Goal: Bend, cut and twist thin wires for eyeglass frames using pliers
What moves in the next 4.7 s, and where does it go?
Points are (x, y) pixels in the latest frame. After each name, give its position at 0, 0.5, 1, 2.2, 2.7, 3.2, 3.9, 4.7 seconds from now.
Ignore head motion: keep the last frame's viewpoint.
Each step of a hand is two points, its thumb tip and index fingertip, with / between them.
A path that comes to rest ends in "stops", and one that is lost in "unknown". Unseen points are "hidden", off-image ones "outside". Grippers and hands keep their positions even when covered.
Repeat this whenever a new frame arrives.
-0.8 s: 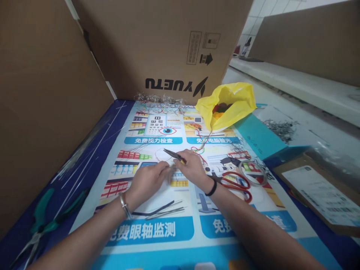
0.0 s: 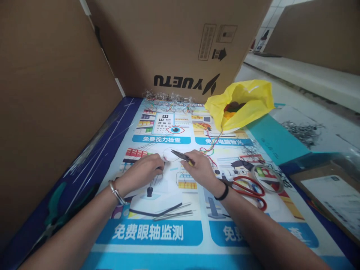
black and yellow needle-nose pliers: (184, 157) (184, 157) (185, 158) (181, 160) (177, 165) (176, 166) (177, 165) (179, 163)
thin bent silver wire: (161, 167) (163, 165) (165, 162) (161, 158) stops
left hand: (161, 169)/(162, 173) (158, 166)/(161, 170) (159, 161)/(163, 162) (159, 149)/(157, 154) (161, 151)/(159, 157) (162, 153)/(159, 159) (160, 152)/(159, 158) (158, 150)/(156, 156)

